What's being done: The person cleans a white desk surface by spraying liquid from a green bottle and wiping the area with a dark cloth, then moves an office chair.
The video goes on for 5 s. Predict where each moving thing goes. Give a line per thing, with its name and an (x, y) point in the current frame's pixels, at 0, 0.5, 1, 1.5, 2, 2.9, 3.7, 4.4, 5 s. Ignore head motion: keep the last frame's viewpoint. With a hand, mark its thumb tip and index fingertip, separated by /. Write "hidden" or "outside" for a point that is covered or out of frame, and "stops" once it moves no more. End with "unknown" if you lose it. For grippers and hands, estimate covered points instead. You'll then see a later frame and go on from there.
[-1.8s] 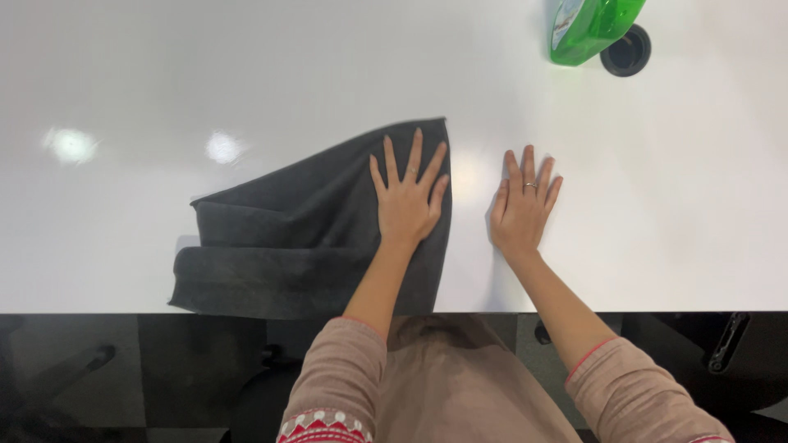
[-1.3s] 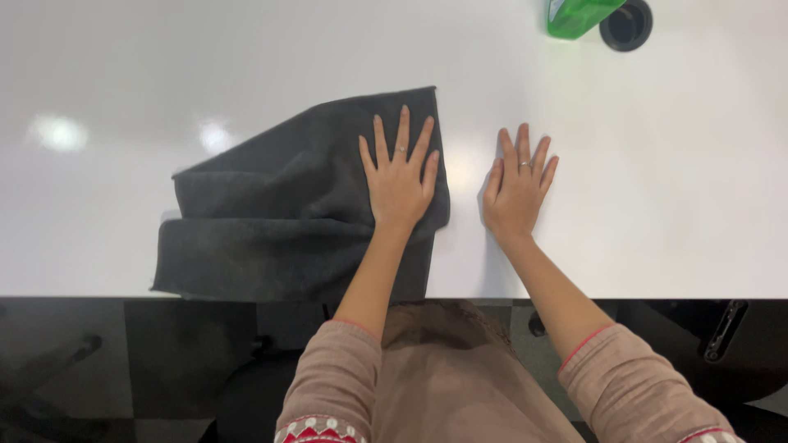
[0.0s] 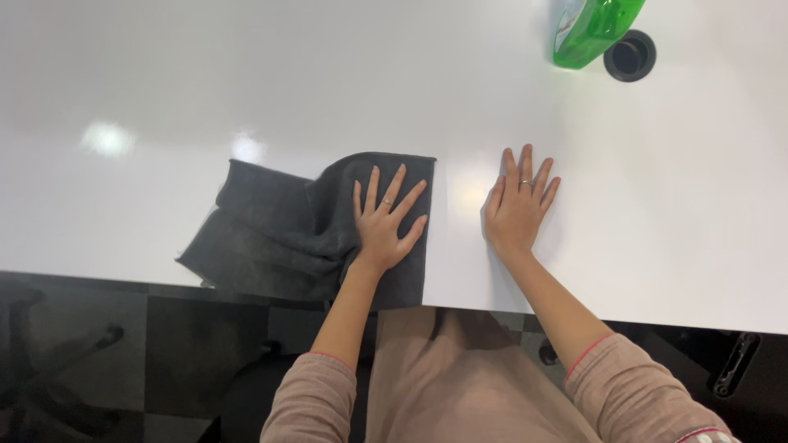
dark gray cloth: (318, 231) (315, 187) (311, 158) (319, 134) (321, 133) (326, 136) (360, 134) (390, 200) (390, 200)
green spray bottle: (593, 27) (593, 27) (593, 27) outside (538, 139) (529, 232) (543, 326) (588, 405) (643, 380)
left hand: (423, 217)/(424, 186) (411, 146)/(410, 108) (414, 118)/(414, 79) (421, 96)/(420, 55) (421, 88)/(420, 46) (423, 80)/(421, 36) (440, 77)/(436, 36) (429, 202)/(403, 166) (429, 199)/(402, 162)
right hand: (501, 183)/(507, 152) (498, 178)/(540, 151) (574, 62)/outside (581, 40)/outside (533, 154)/(561, 110) (511, 223)/(535, 194) (514, 302)/(529, 269) (548, 356)/(565, 338) (622, 324)/(634, 299)

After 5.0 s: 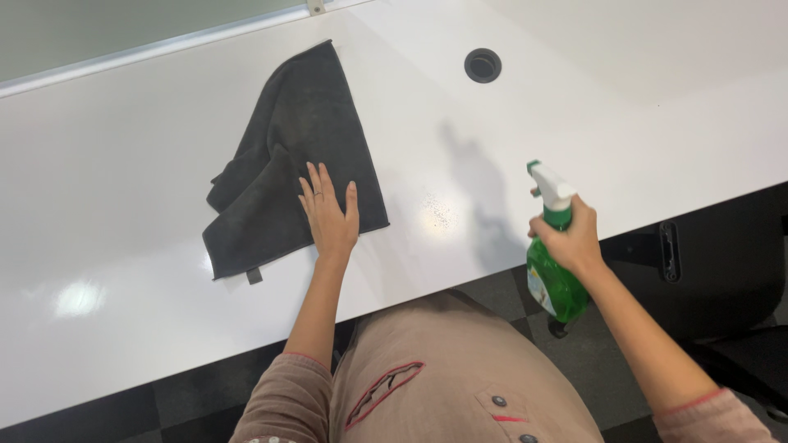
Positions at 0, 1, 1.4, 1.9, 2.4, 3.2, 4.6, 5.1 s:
dark gray cloth: (302, 170) (302, 170) (302, 170) (302, 170) (302, 170) (302, 170) (221, 99) (251, 59)
green spray bottle: (555, 252) (541, 198) (533, 146) (580, 97) (617, 34) (576, 48) stops
left hand: (352, 186)/(319, 165) (343, 170)/(311, 150) (332, 165)/(302, 144) (327, 142)/(293, 127) (335, 137)/(302, 127) (326, 136)/(295, 127) (258, 60)/(227, 40) (332, 35)/(301, 11)
right hand: (536, 221)/(540, 198) (520, 152)/(522, 131) (519, 95)/(525, 83) (575, 66)/(591, 34) (611, 13)/outside (562, 104)/(604, 88) outside outside

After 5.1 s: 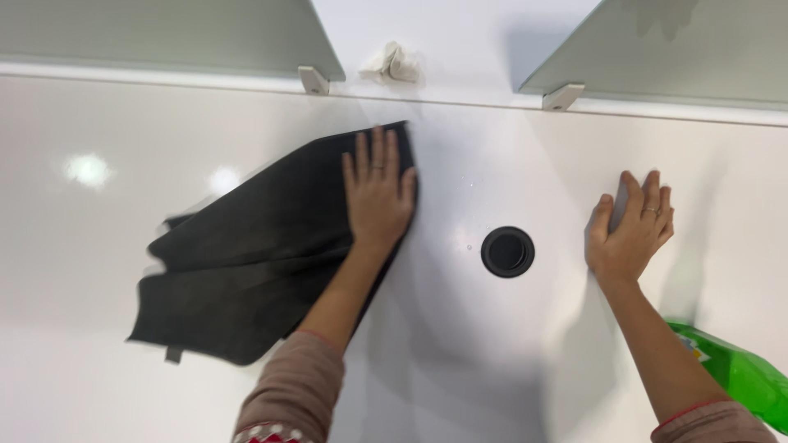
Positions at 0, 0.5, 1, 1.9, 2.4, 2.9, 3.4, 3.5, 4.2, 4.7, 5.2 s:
dark gray cloth: (281, 246) (379, 246) (399, 226) (337, 231) (342, 271) (397, 336) (417, 352) (420, 351) (403, 374) (336, 388) (212, 365)
left hand: (412, 171)/(388, 133) (518, 172)/(500, 130) (549, 159)/(535, 116) (380, 149)/(365, 106) (381, 224)/(364, 186) (468, 304)/(461, 266) (483, 277)/(479, 239) (485, 265)/(483, 228) (495, 308)/(494, 273) (418, 305)/(414, 270) (295, 308)/(288, 271)
right hand: (606, 200)/(625, 175) (598, 198)/(619, 173) (596, 194)/(615, 172) (597, 199)/(616, 177) (599, 199)/(618, 177) (597, 201)/(615, 179) (603, 198)/(618, 174) (604, 196)/(616, 171) (550, 280)/(570, 252) (547, 285)/(567, 260) (553, 295)/(565, 269)

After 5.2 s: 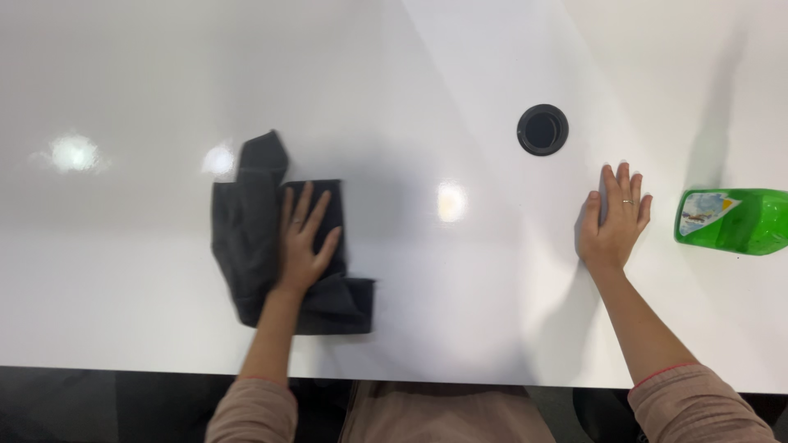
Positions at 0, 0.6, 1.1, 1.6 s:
dark gray cloth: (286, 244) (279, 285) (306, 294) (356, 304)
left hand: (338, 231)/(328, 195) (343, 288)/(333, 256) (392, 300)/(376, 267) (483, 306)/(475, 269)
right hand: (596, 196)/(606, 168) (614, 183)/(625, 156) (649, 172)/(646, 146) (638, 227)/(633, 198)

